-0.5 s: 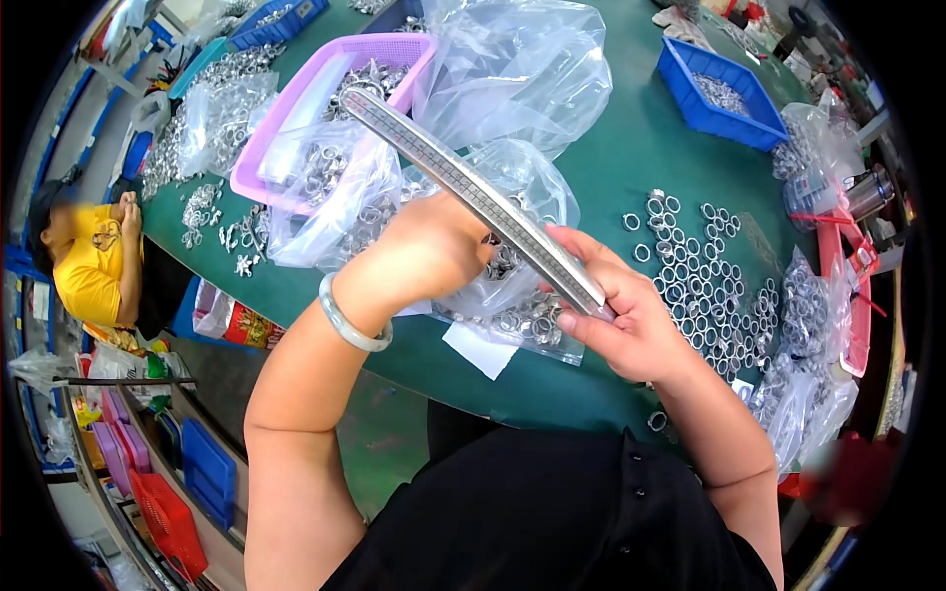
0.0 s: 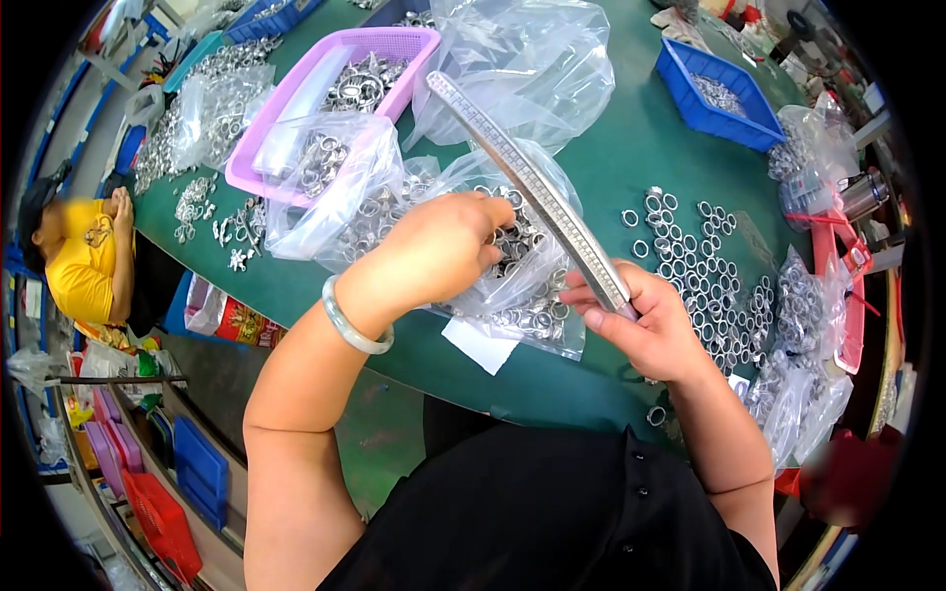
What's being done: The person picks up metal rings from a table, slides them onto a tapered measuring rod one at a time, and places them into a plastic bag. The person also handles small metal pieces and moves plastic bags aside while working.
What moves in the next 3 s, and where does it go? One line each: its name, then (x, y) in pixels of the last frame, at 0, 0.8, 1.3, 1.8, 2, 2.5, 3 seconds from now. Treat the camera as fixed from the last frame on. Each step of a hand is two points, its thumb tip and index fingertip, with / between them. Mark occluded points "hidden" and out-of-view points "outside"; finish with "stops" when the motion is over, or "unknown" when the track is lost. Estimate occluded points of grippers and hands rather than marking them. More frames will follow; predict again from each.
tapered metal ring sizing rod: (538, 192) (594, 191) (646, 340) (669, 355) (669, 358) (655, 356) (648, 350)
silver metal ring: hidden (491, 193) (617, 249) (692, 348) (691, 351) (666, 345) hidden
left hand: (494, 252)/(501, 232) (512, 211)/(505, 209) (596, 249)/(614, 238) (687, 363)/(699, 297) (686, 364)/(698, 300) (664, 352)/(669, 294) (513, 198)/(510, 176)
right hand: (590, 316)/(582, 301) (620, 337)/(616, 323) (654, 442)/(666, 444) (660, 445)/(667, 448) (659, 444)/(666, 446) (649, 442)/(655, 442) (641, 441)/(649, 442)

